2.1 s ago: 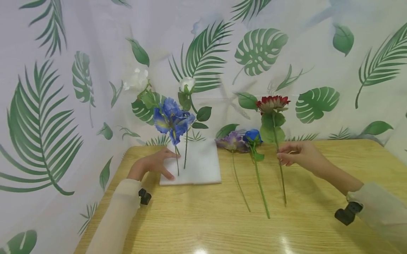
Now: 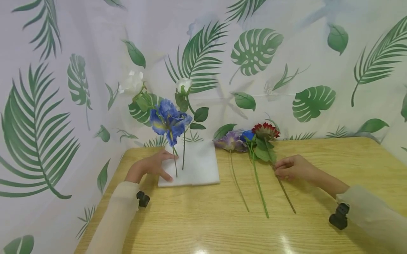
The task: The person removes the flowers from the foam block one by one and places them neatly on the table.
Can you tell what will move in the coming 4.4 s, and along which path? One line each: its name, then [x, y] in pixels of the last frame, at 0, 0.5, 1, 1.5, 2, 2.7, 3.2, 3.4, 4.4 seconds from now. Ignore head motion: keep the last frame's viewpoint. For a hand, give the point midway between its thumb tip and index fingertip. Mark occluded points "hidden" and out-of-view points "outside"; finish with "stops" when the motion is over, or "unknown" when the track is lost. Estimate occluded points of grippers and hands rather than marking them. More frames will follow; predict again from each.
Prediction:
right hand: [274, 166] [273, 167] [273, 168] [273, 167] [274, 166] [252, 152] [220, 156] [210, 155] [184, 154]

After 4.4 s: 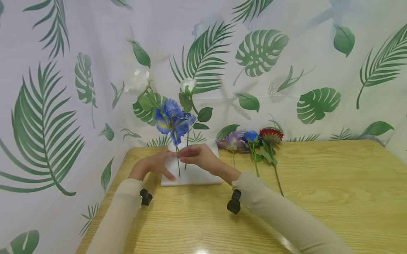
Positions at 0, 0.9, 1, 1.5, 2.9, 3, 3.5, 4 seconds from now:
blue iris flower: [175, 129] [175, 129] [175, 130] [175, 130] [192, 127] [193, 117] [191, 120] [193, 122]
right hand: [187, 154] [185, 155] [185, 155] [185, 156] [188, 153] [189, 150] [195, 153] [201, 155]

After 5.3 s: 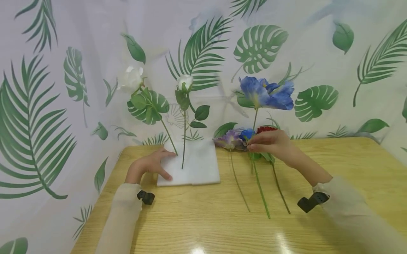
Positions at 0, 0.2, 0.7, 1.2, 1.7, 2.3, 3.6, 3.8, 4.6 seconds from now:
blue iris flower: [259, 106] [272, 103] [291, 106] [301, 110] [294, 120] [290, 127] [289, 142] [288, 142] [298, 148]
right hand: [252, 144] [263, 143] [285, 145] [299, 146] [303, 156] [300, 160] [297, 169] [295, 169] [294, 166]

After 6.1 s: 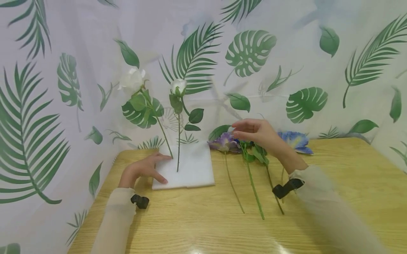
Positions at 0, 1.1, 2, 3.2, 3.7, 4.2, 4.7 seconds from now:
small white rosebud with dark leaves: [179, 115] [179, 115] [170, 116] [165, 117] [165, 110] [172, 111] [187, 114]
right hand: [238, 131] [190, 143] [183, 151] [180, 153] [186, 150] [199, 150] [216, 152]

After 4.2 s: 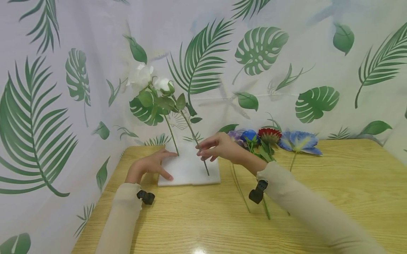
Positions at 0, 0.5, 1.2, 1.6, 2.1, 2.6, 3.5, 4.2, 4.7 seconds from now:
small white rosebud with dark leaves: [179, 109] [194, 112] [231, 111] [257, 111] [291, 112] [318, 118] [327, 142] [322, 155] [311, 156]
right hand: [205, 149] [222, 151] [254, 149] [275, 150] [304, 153] [326, 160] [340, 176] [339, 178] [325, 179]

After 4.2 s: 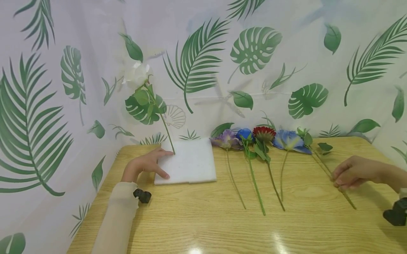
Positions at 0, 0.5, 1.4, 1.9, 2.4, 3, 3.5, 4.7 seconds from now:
small white rosebud with dark leaves: [315, 152] [305, 154] stops
right hand: [330, 174] [318, 175] [317, 174] [317, 171] [317, 166] [308, 151] [268, 136] [188, 128]

